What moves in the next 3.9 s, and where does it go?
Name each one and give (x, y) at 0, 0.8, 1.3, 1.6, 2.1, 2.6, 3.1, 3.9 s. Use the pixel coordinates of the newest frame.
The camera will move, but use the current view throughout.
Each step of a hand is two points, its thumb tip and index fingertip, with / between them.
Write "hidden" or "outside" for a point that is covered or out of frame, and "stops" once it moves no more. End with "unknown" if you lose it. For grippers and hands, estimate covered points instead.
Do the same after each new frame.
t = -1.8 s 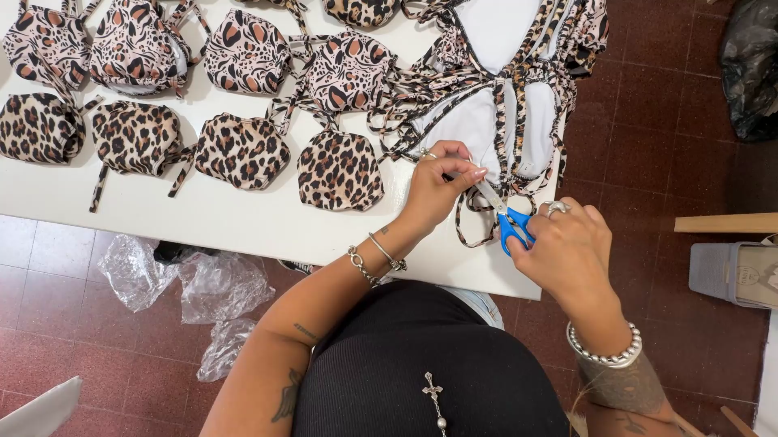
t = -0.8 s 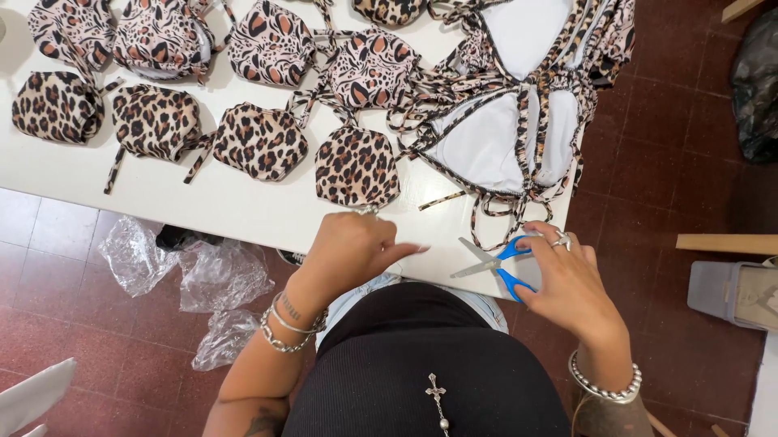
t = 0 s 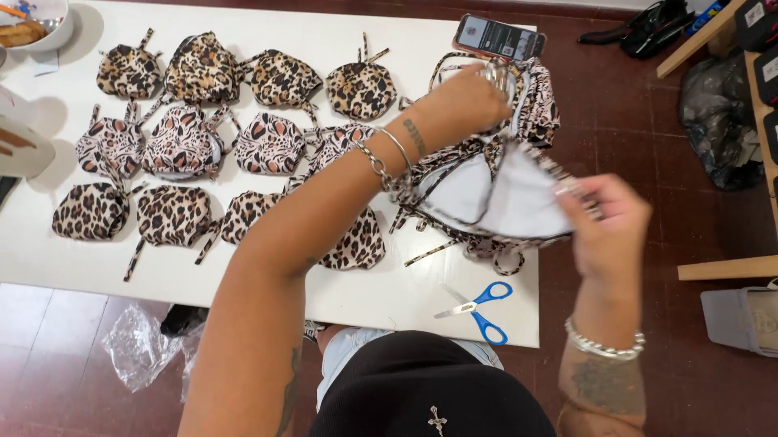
cream leopard-print bikini top: (513, 176) (475, 147) (438, 201) (439, 233) (466, 251) (475, 222) (501, 208) (490, 196)
left hand: (483, 125)/(494, 126) (452, 102)/(461, 95) (416, 192)/(413, 163) (434, 218)/(437, 207) (466, 222)/(458, 186) (440, 191)/(435, 173) (473, 212)/(465, 214) (475, 237)/(471, 209)
right hand: (555, 193)/(564, 188) (460, 189)/(473, 190) (418, 272)/(409, 245) (426, 219)/(442, 187) (504, 182)/(502, 194) (589, 209)/(570, 234) (549, 200)/(564, 196) (530, 174)/(550, 148)

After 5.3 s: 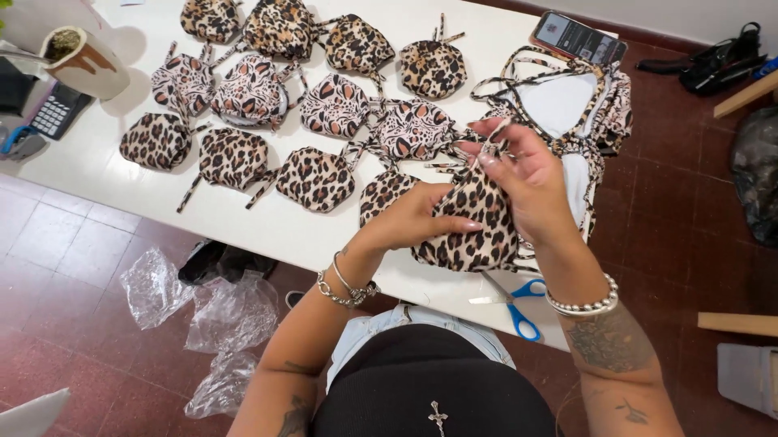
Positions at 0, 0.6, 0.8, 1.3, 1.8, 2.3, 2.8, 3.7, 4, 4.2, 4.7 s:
cream leopard-print bikini top: (472, 218) (457, 200) (466, 211) (472, 224) (479, 232) (489, 247) (417, 190) (284, 188) (185, 154) (137, 161) (209, 152)
left hand: (472, 229)/(475, 212) (464, 211)/(441, 144) (467, 220)/(457, 175) (469, 225)/(467, 194) (468, 239)/(486, 224) (485, 260)/(507, 231) (406, 174)/(397, 124) (282, 206)/(276, 203) (177, 154)/(181, 142) (130, 145)/(130, 135) (207, 127)/(214, 116)
right hand: (484, 160)/(492, 120) (483, 205)/(500, 183) (489, 206)/(507, 195) (499, 209)/(507, 202) (494, 224)/(504, 218) (512, 211)/(518, 218) (495, 254)/(486, 198) (294, 174)/(286, 175) (180, 116)/(171, 116) (183, 76)/(177, 76) (226, 118)/(246, 125)

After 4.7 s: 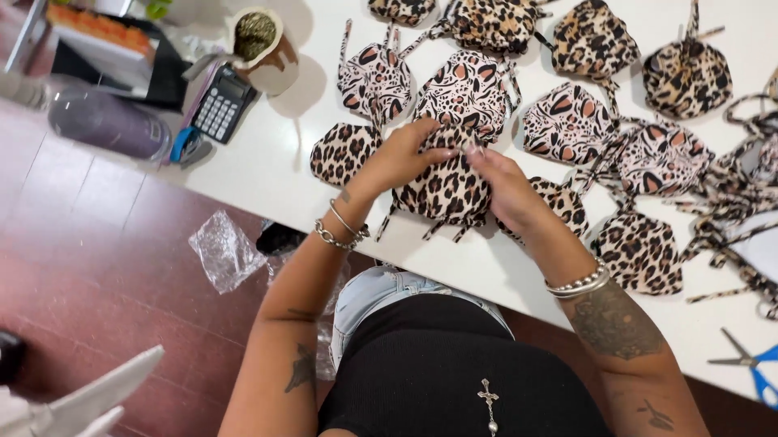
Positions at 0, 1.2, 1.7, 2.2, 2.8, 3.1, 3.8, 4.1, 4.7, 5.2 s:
golden leopard-print bikini top: outside outside outside outside outside outside (737, 216) (720, 296) (637, 294) (631, 305)
left hand: (451, 155)/(445, 135) (448, 240)/(468, 166) outside outside outside outside (753, 205)/(706, 201) (749, 316)/(707, 289) (649, 332)/(660, 305) (640, 342)/(688, 294)
right hand: (480, 146)/(474, 144) (613, 211)/(661, 163) outside outside outside outside outside outside (741, 239)/(712, 226) (758, 252)/(644, 191)

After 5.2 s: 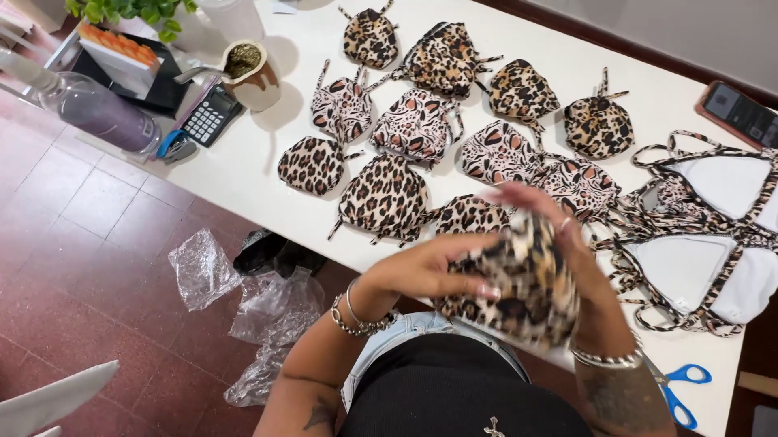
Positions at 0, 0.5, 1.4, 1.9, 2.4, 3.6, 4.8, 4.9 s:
golden leopard-print bikini top: (517, 285) (370, 168) (362, 103) outside outside (373, 34) (374, 44) (374, 44)
left hand: (491, 291)/(524, 249) (342, 190)/(340, 125) (341, 88)/(343, 86) outside outside (381, 62)/(378, 17) outside outside
right hand: (560, 209)/(510, 180) (546, 221)/(528, 203) (378, 84)/(369, 74) outside outside (347, 68)/(362, 32) (596, 276)/(596, 252) (594, 272)/(592, 249)

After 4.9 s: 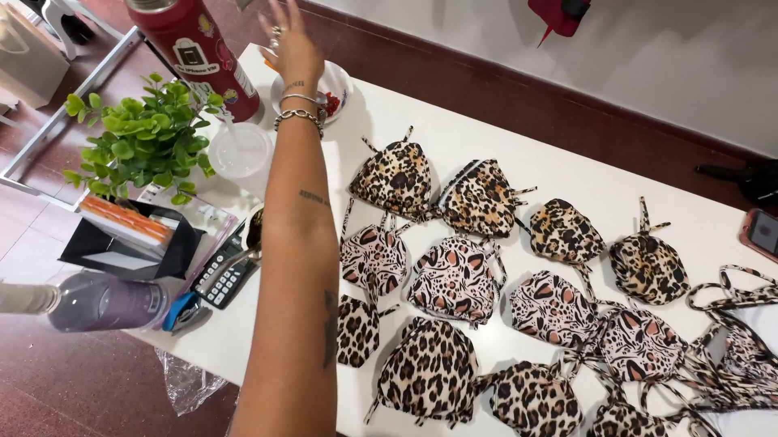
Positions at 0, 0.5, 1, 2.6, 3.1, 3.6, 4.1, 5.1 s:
cream leopard-print bikini top: (765, 375) (765, 375) (765, 375) outside (733, 367) (615, 368) (642, 425) outside
left hand: (300, 57)/outside (458, 69)/(462, 7) (711, 396)/(721, 370) unknown
right hand: (651, 413)/(641, 380) outside/(645, 416) outside outside outside outside outside outside

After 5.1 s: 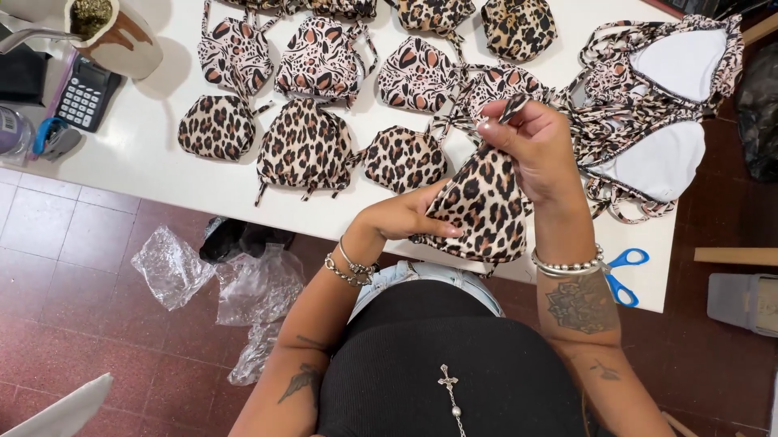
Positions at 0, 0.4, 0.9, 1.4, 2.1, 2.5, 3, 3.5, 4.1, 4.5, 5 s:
cream leopard-print bikini top: (484, 204) (480, 213) (383, 133) (445, 164) (421, 165) (405, 159) (182, 82) (207, 123) (218, 123) stops
left hand: (458, 230)/(481, 181) (449, 238)/(476, 173) (360, 177)/(363, 112) (423, 168)/(435, 162) (386, 147)/(370, 147) (377, 146)/(368, 152) (153, 78)/(143, 69) (190, 123)/(178, 101) (230, 156)/(217, 115) (217, 156)/(212, 121) (375, 139)/(376, 113)
right hand: (482, 124)/(488, 109) (531, 112)/(492, 99) (540, 176)/(521, 161) (495, 140)/(487, 129) (488, 147)/(477, 142) (414, 119)/(403, 139) (178, 83)/(191, 66) (203, 109)/(226, 84) (212, 113)/(221, 85) (267, 130)/(267, 83) (677, 171)/(695, 160)

